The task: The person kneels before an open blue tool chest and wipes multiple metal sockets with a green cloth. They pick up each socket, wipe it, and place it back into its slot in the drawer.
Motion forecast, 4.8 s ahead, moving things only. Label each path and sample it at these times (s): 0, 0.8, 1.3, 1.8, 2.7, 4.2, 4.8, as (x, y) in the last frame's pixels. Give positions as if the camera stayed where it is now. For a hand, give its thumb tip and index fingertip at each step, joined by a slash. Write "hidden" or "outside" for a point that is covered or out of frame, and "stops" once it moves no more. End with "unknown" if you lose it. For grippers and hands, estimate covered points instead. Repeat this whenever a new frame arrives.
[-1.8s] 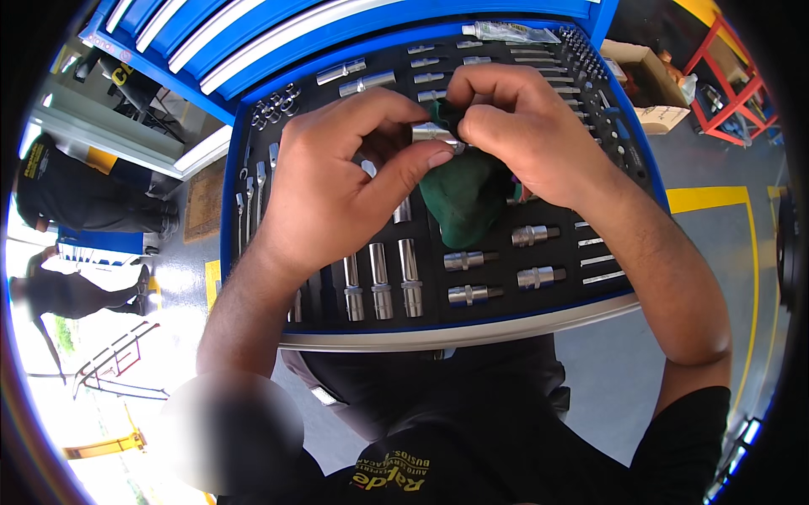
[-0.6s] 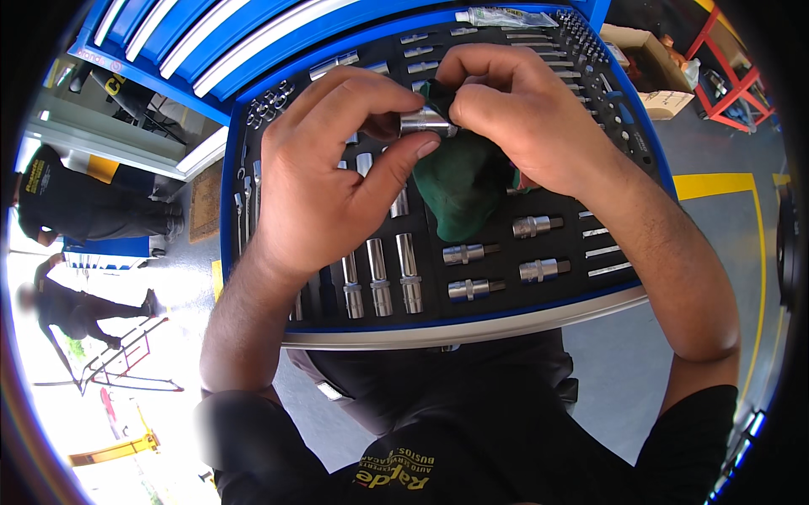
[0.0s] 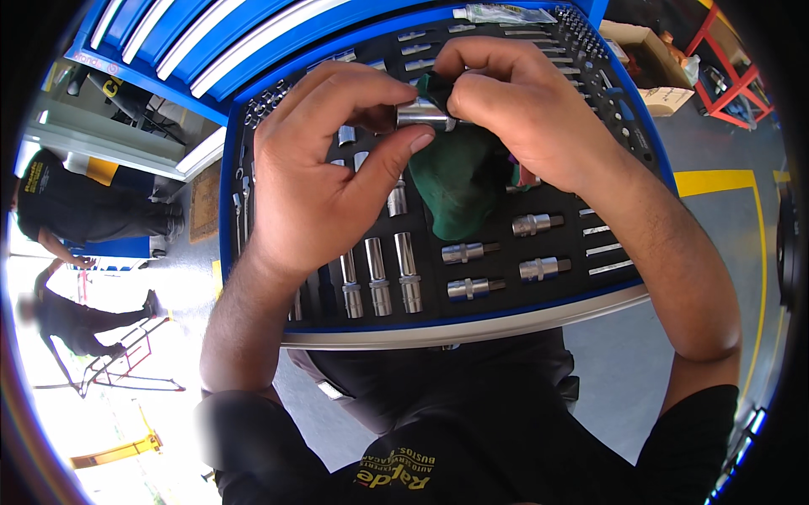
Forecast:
right hand: (446, 92)/(451, 117) (443, 88)/(450, 121) (444, 83)/(460, 118) (451, 88)/(435, 101) (443, 72)/(435, 102) (444, 78)/(443, 104) (436, 74)/(431, 91)

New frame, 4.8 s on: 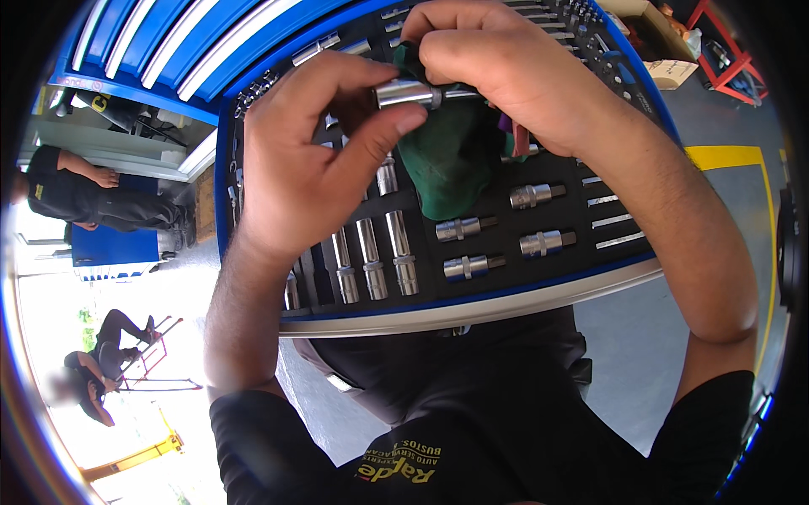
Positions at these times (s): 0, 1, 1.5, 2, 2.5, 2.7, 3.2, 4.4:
green and pink cloth: (449, 154) (452, 152) (455, 146) (439, 123) (434, 66) (432, 47) (426, 65) (444, 146)
deep chrome socket: (421, 95) (420, 97) (419, 98) (392, 82) (391, 55) (368, 35) hidden (365, 23)
left hand: (395, 119)/(382, 72) (398, 117)/(378, 80) (385, 122)/(378, 81) (382, 111)/(357, 78) (356, 69)/(359, 71) (341, 55)/(338, 62) (390, 105)/(363, 63) (380, 85)/(380, 50)
right hand: (411, 49)/(409, 68) (404, 57)/(414, 76) (445, 10)/(440, 52) (419, 48)/(404, 38) (426, 27)/(429, 7) outside (441, 14)/outside (389, 55)/(379, 93)

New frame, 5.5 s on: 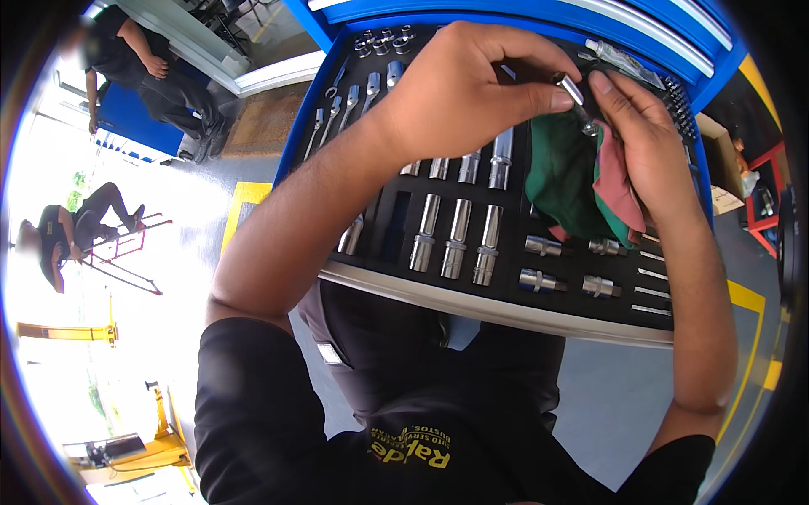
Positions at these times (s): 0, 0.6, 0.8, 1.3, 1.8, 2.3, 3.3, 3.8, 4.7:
green and pink cloth: (579, 177) (623, 135) (615, 137) (620, 146) (616, 150) (617, 151) (613, 144) (497, 170) (575, 137)
deep chrome socket: (576, 104) (398, 213) (390, 228) (389, 242) (388, 243) (392, 241) (402, 256) stops
left hand: (559, 99)/(566, 76) (411, 163)/(420, 156) (403, 177)/(404, 174) (408, 188)/(395, 174) (408, 186)/(405, 167) (402, 189)/(404, 171) (406, 172)/(399, 162) (376, 104)/(359, 106) (390, 151)/(381, 142)
right hand: (594, 73)/(570, 86) (627, 59)/(618, 74) (616, 62)/(614, 84) (618, 74)/(610, 88) (605, 89)/(601, 96) (609, 92)/(608, 93) (613, 94)/(606, 84) (440, 229)/(412, 220) (480, 176)/(464, 163)

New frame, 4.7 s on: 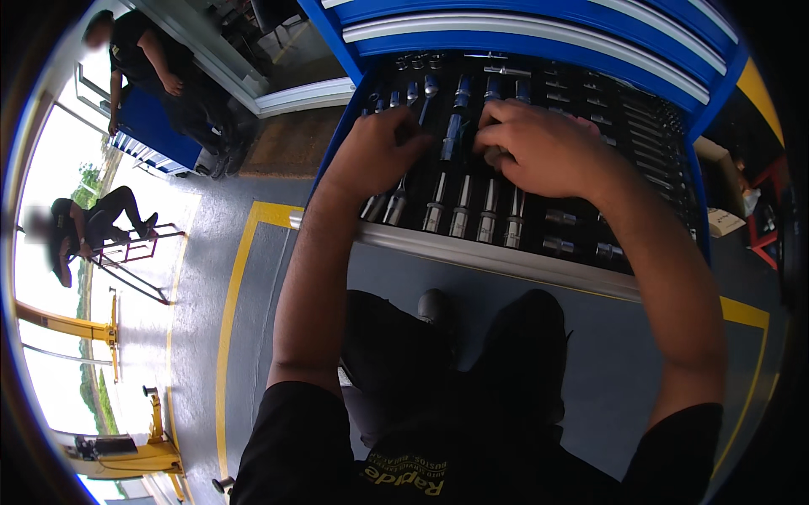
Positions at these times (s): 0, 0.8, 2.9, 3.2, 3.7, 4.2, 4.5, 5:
green and pink cloth: (575, 129) (539, 151) (502, 132) (502, 120) (505, 133) (538, 159) (545, 147) (561, 140)
deep chrome socket: (461, 207) (457, 207) hidden (526, 155) (531, 133) (535, 111) (528, 104) (518, 94)
left hand: (425, 144)/(417, 137) (463, 201)/(465, 172) (502, 82)/(515, 84) (518, 73)/(534, 81) (498, 53)/(521, 79) (516, 101)/(519, 75) (515, 93)/(514, 65) (527, 105)/(524, 79)
right hand: (500, 163)/(486, 155) (539, 152)/(518, 127) (529, 112)/(520, 129) (533, 96)/(509, 95) (528, 101)/(494, 114) (552, 79)/(517, 110) (552, 90)/(521, 108) (563, 72)/(544, 87)

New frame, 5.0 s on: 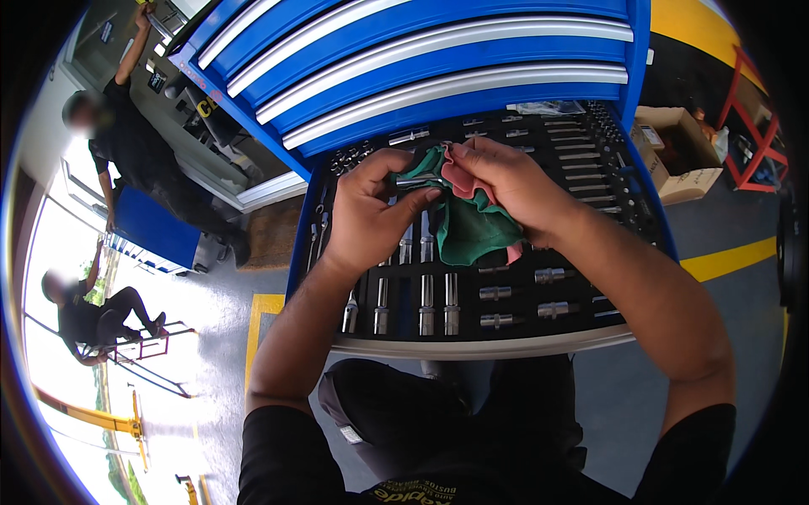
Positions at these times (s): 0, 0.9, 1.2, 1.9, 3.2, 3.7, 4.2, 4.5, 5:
green and pink cloth: (470, 212) (476, 203) (461, 204) (465, 195) (474, 197) (471, 208) (462, 203) (461, 205) (467, 196)
deep chrome socket: (420, 183) (423, 169) (421, 168) (417, 165) (440, 171) (432, 177) (427, 185) (427, 172) (438, 171)
left hand: (431, 190)/(422, 167) (423, 189)/(421, 156) (413, 173)/(420, 160) (408, 172)/(408, 159) (422, 187)/(418, 161) (421, 194)/(416, 172) (431, 191)/(414, 163) (422, 181)/(411, 159) (419, 184)/(414, 158)
right hand: (454, 146)/(444, 166) (464, 146)/(450, 159) (450, 170)/(442, 160) (464, 151)/(451, 155) (466, 149)/(462, 160) (457, 170)/(460, 174) (450, 186)/(445, 160) (452, 173)/(448, 160) (478, 128)/(461, 150)

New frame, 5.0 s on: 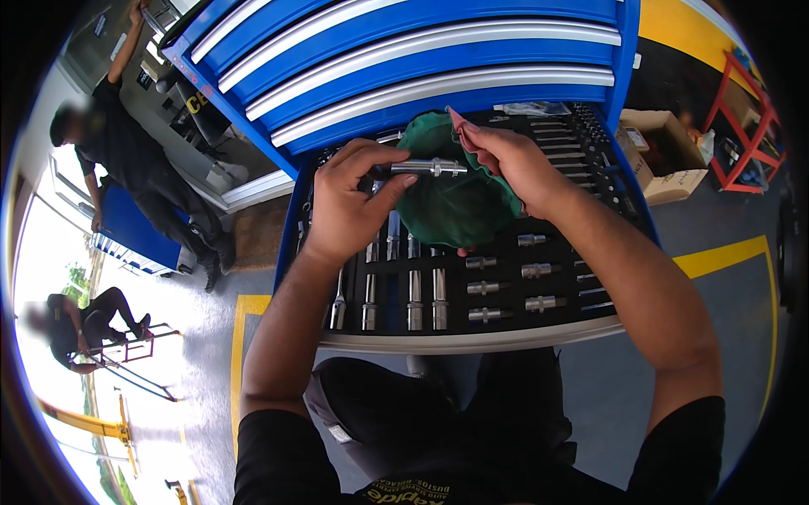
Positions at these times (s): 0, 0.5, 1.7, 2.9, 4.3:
green and pink cloth: (455, 192) (442, 190) (482, 207) (487, 211) (484, 218)
deep chrome socket: (427, 167) hidden (398, 263) (392, 296) (391, 303)
left hand: (408, 180)/(404, 154) (404, 170)/(391, 178) (402, 240)/(406, 234) (402, 275)/(393, 266) (391, 273)/(388, 265)
right hand: (467, 126)/(449, 147) (437, 192)/(422, 133) (464, 174)/(483, 170) (469, 188)/(477, 172) (468, 201)/(467, 181)

